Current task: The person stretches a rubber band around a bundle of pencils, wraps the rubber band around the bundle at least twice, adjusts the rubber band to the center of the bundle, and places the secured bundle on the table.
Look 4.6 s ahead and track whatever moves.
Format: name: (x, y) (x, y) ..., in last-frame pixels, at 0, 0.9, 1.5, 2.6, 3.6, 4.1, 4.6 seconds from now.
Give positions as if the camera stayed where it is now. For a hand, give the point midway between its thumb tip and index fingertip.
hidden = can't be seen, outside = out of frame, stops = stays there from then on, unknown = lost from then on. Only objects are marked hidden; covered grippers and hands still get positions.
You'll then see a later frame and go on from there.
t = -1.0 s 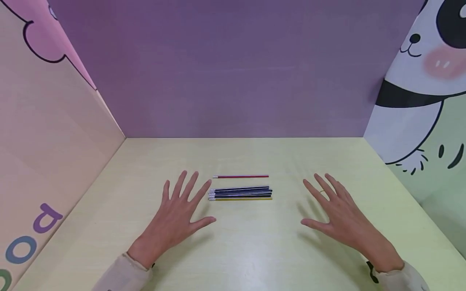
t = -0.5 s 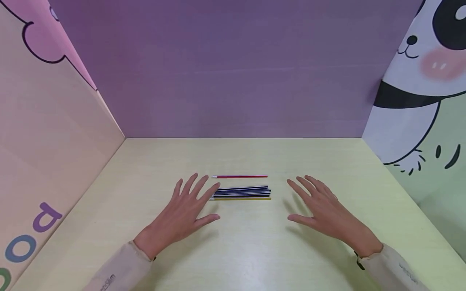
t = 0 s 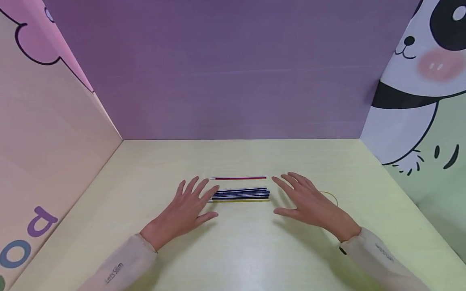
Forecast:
left hand: (211, 199) (211, 194) (210, 188) (217, 185) (218, 190) (217, 194) (218, 196)
right hand: (268, 193) (253, 191) (250, 188) (250, 188) (251, 192) stops

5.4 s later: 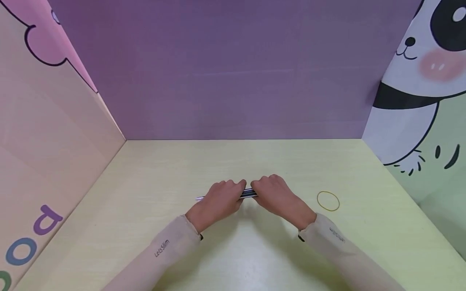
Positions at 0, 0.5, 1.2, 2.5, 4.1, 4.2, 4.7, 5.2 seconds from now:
bundle of pencils: (242, 194) (245, 194) (235, 201) (213, 217) (216, 221) stops
yellow rubber band: (328, 201) (328, 201) (328, 201) (328, 201) (323, 198) (322, 197) (318, 201) (313, 203)
left hand: (233, 193) (233, 197) (243, 203) (229, 211) (231, 215) stops
right hand: (251, 193) (254, 190) (255, 179) (290, 190) (315, 198) (313, 194) (311, 183) (301, 193)

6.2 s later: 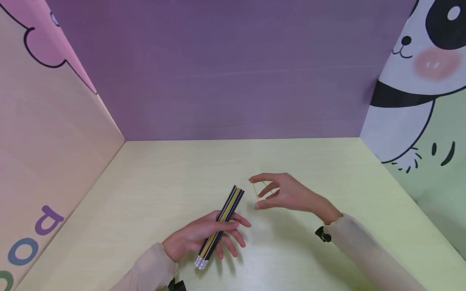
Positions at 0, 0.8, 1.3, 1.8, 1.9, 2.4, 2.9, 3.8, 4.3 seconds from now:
bundle of pencils: (220, 227) (223, 230) (220, 225) (214, 220) (214, 219) (212, 217) (210, 215) (215, 218) (218, 220)
yellow rubber band: (259, 191) (239, 197) (240, 203) (236, 194) (238, 193) (243, 186) (235, 186) (236, 194) (243, 208)
left hand: (236, 223) (238, 228) (236, 225) (229, 219) (228, 216) (227, 214) (225, 209) (229, 215) (228, 220)
right hand: (247, 192) (228, 199) (235, 206) (237, 198) (237, 195) (243, 186) (232, 198) (234, 200) (239, 215)

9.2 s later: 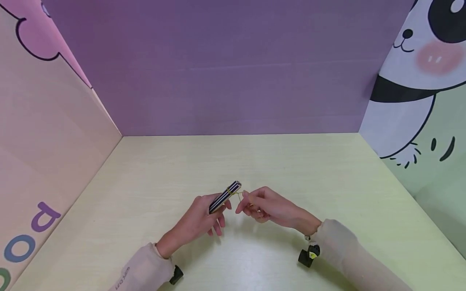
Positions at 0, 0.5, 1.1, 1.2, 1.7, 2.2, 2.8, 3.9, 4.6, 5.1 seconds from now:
bundle of pencils: (213, 209) (218, 207) (218, 208) (218, 208) (217, 208) (216, 206) (222, 207) (233, 225) (243, 210) (239, 206)
yellow rubber band: (236, 193) (241, 200) (240, 202) (240, 200) (239, 200) (237, 194) (244, 198) (248, 220) (264, 208) (262, 204)
left hand: (221, 208) (214, 204) (212, 202) (213, 204) (212, 207) (216, 205) (221, 208) (228, 230) (220, 190) (214, 186)
right hand: (236, 203) (240, 194) (228, 204) (228, 202) (233, 205) (242, 197) (243, 197) (235, 223) (252, 208) (261, 203)

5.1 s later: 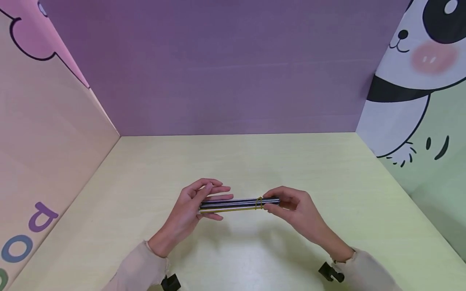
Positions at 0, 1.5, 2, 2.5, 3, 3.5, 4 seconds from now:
bundle of pencils: (237, 205) (241, 207) (246, 213) stops
yellow rubber band: (259, 203) (254, 207) (257, 213) (257, 214) (256, 213) (256, 213) hidden
left hand: (211, 185) (217, 190) (223, 195) stops
right hand: (258, 202) (254, 206) (248, 212) (251, 213) (247, 212) (245, 212) (244, 215)

